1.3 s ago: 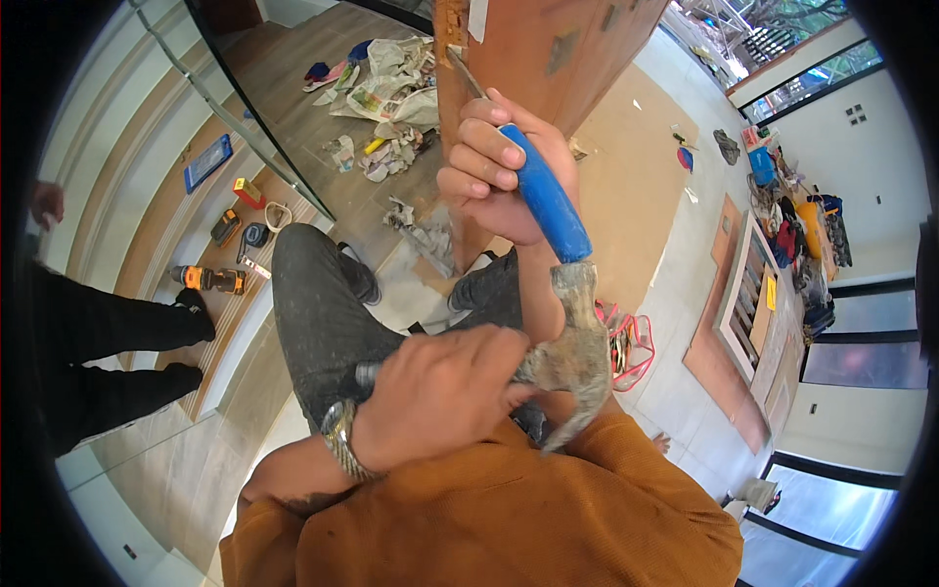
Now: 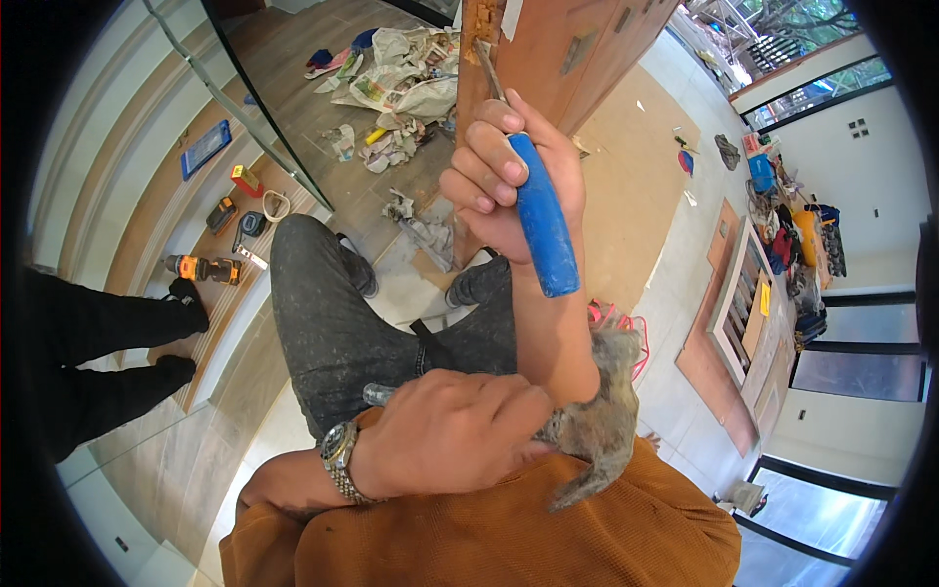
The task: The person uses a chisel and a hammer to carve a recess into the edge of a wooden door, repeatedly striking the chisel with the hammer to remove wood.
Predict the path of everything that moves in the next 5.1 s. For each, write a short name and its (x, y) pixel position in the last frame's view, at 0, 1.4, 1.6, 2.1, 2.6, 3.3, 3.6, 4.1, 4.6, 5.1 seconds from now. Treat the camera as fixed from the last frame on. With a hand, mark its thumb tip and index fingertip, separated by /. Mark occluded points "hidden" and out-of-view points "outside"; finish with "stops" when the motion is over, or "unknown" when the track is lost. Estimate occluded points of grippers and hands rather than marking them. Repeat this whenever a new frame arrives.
blue-handled chisel: (528, 166) (490, 175) (495, 164) (496, 180) (505, 175) (575, 146) (581, 144) (509, 249) (473, 282) (463, 170)
claw hammer: (555, 423) (409, 360) (382, 361) (379, 371) (376, 369) (380, 372) (381, 377) (369, 376) (361, 342) (332, 350)
left hand: (543, 451)/(532, 409) (417, 387)/(400, 361) (391, 375)/(376, 365) (381, 385)/(375, 372) (376, 385)/(366, 375) (379, 390)/(366, 381) (380, 397)/(366, 388) (372, 389)/(364, 386) (355, 346)/(367, 348) (324, 350)/(339, 360)
right hand: (515, 97)/(523, 126) (503, 103)/(478, 151) (505, 94)/(490, 144) (496, 111)/(493, 156) (509, 106)/(502, 150) (534, 87)/(553, 107) (539, 85)/(555, 109) (468, 161)/(491, 227) (485, 192)/(469, 270) (495, 90)/(468, 134)

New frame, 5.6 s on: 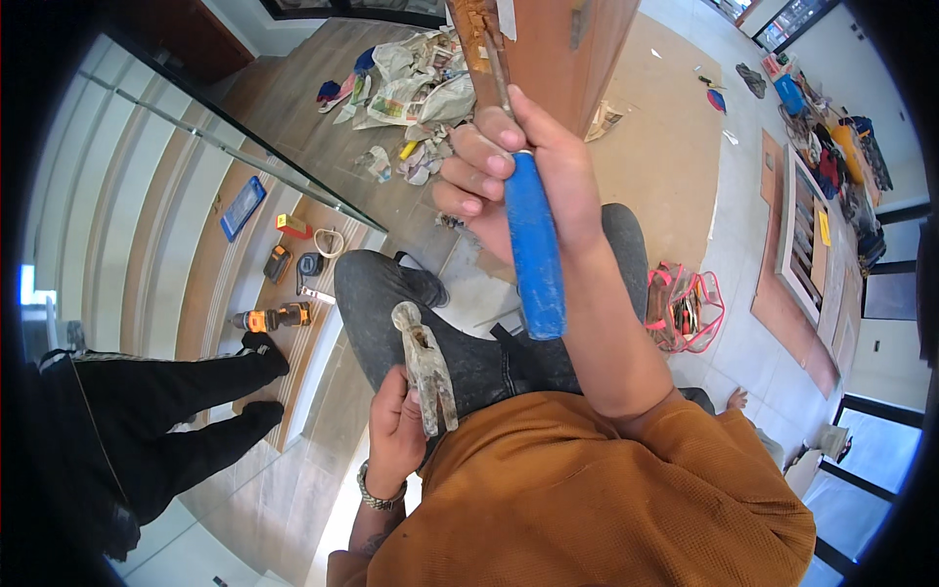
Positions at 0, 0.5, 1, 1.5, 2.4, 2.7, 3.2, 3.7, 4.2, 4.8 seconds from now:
blue-handled chisel: (524, 179) (585, 151) (578, 148) (584, 144) (588, 139) (597, 149) (496, 177) (586, 131) stops
claw hammer: (424, 379) (433, 382) (618, 449) (652, 457) (607, 417) (518, 383) (503, 388) (495, 389) (624, 425) (656, 425)
left hand: (414, 385)/(431, 385) (425, 390)/(441, 384) (622, 470)/(617, 425) (635, 467)/(643, 424) (603, 439)/(596, 400) (532, 411)/(508, 387) (511, 412)/(489, 389) (496, 414)/(486, 394) (610, 443)/(601, 401) (647, 445)/(638, 408)
right hand: (512, 91)/(523, 142) (534, 78)/(567, 119) (528, 74)/(564, 111) (528, 74)/(566, 110) (536, 67)/(575, 106) (539, 83)/(587, 131) (508, 80)/(488, 142) (536, 55)/(564, 93) (532, 60)/(563, 96) (521, 55)/(553, 92)

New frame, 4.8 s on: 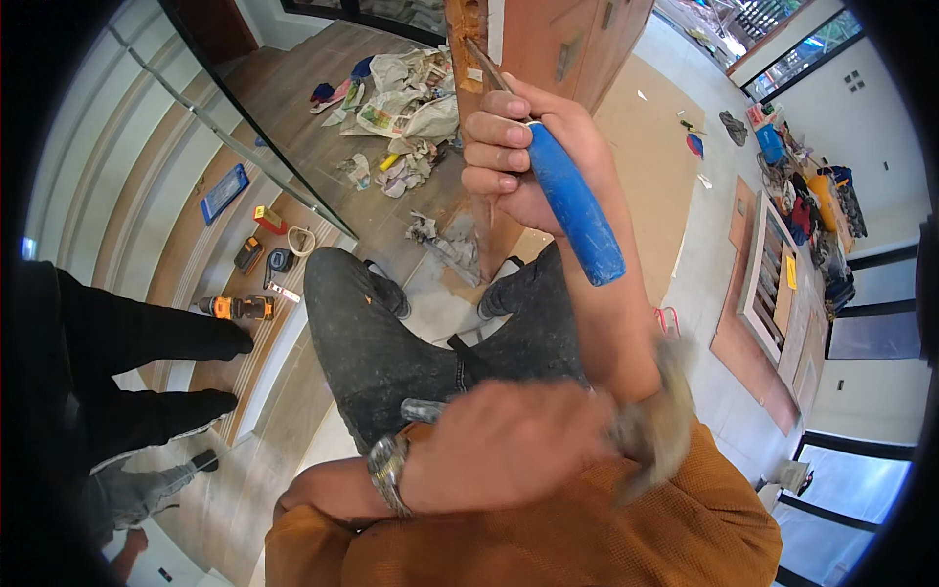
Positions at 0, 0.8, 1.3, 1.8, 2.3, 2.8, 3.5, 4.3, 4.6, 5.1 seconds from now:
blue-handled chisel: (546, 150) (515, 156) (544, 142) (556, 138) (553, 137) (579, 144) (558, 125) (550, 134) (514, 166) (522, 156)
claw hammer: (602, 427) (560, 416) (575, 415) (602, 414) (609, 452) (559, 396) (585, 462) (571, 422) (542, 415) (555, 416)
left hand: (593, 447)/(584, 409) (560, 442)/(548, 398) (571, 447)/(557, 401) (606, 440)/(579, 416) (604, 447)/(582, 428) (570, 424)/(542, 385) (585, 475)/(569, 436) (579, 447)/(554, 415) (553, 443)/(525, 404) (558, 449)/(541, 396)
right hand: (502, 78)/(524, 112) (498, 73)/(497, 121) (504, 71)/(527, 107) (510, 74)/(534, 103) (508, 74)/(533, 100) (522, 76)/(565, 118) (509, 65)/(535, 97) (504, 61)/(532, 104) (501, 83)/(503, 138) (504, 72)/(508, 120)

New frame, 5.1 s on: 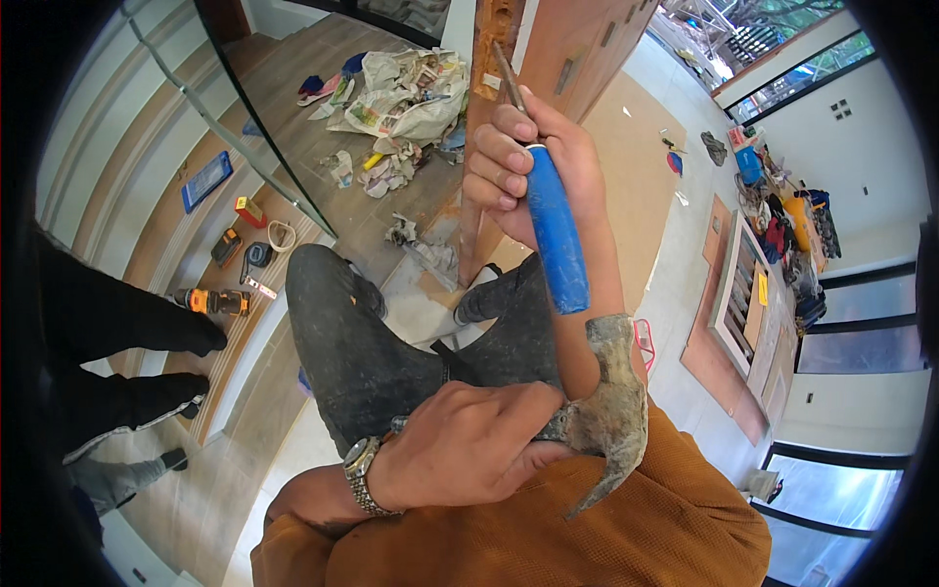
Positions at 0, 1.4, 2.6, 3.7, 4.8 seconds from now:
blue-handled chisel: (541, 170) (567, 151) (511, 167) (502, 203) (488, 226)
claw hammer: (560, 423) (586, 411) (341, 365) (328, 356) (325, 358)
left hand: (564, 453)/(547, 403) (580, 460)/(569, 441) (337, 376)/(340, 382) (333, 358)/(339, 365) (329, 358)/(337, 370)
right hand: (532, 86)/(533, 134) (532, 84)/(552, 114) (524, 87)/(512, 151) (531, 122)/(493, 179) (502, 155)/(477, 179)

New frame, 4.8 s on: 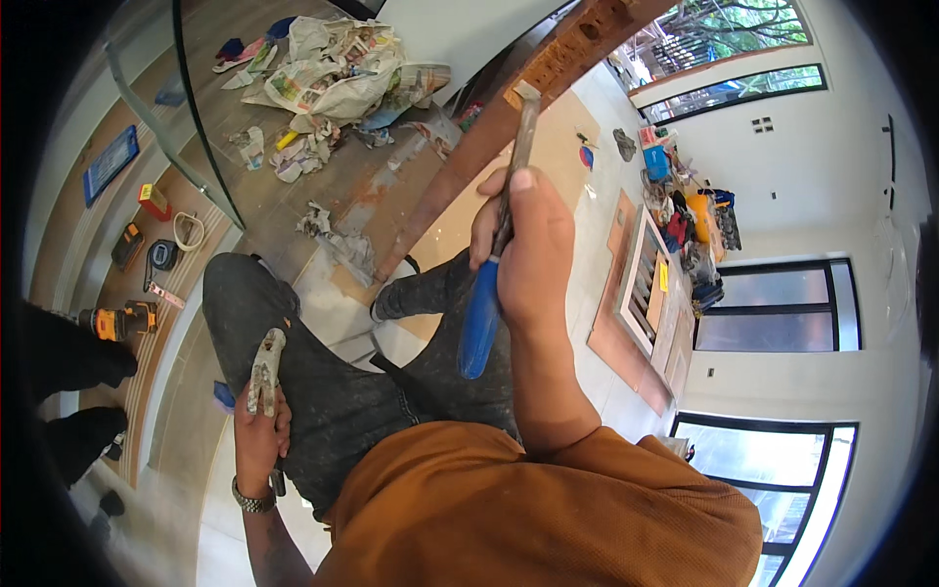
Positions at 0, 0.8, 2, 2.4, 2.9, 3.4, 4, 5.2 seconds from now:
blue-handled chisel: (494, 249) (537, 321) (429, 219) (423, 199) (414, 277) (434, 223) (405, 192) (415, 205)
claw hammer: (266, 389) (267, 382) (279, 447) (278, 436) (198, 415) (199, 442) (250, 507) (305, 503)
left hand: (271, 389)/(280, 400) (275, 388)/(281, 398) (275, 381)/(282, 397) (268, 392)/(273, 400) (211, 427)/(224, 432) (209, 453)/(232, 435) (283, 552)/(276, 481) (361, 516)/(325, 464)
right hand: (520, 173)/(482, 193) (533, 280)/(528, 292) (515, 126)/(471, 140) (511, 118)/(470, 126) (474, 174)/(432, 202) (491, 136)/(455, 153) (495, 118)/(452, 126) (502, 121)/(474, 132)

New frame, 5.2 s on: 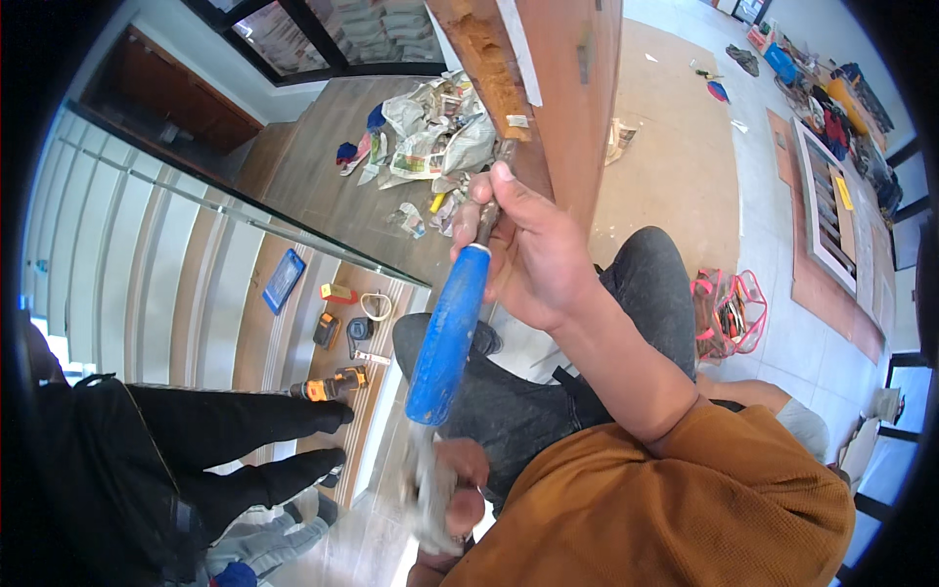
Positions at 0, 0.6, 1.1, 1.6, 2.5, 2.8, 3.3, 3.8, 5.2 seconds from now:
blue-handled chisel: (469, 270) (471, 259) (485, 260) (482, 259) (485, 259) (488, 250) (488, 255) (482, 246) (500, 257)
claw hammer: (433, 492) (442, 485) (454, 500) (450, 493) (445, 498) (436, 508) (465, 534) (452, 486) (467, 521)
left hand: (464, 502)/(463, 466) (473, 499)/(471, 465) (483, 538)/(481, 509) (465, 517)/(472, 503) (472, 514)/(469, 482) (475, 514)/(476, 467) (511, 533)/(498, 503) (479, 509)/(487, 472) (517, 558)/(505, 506)

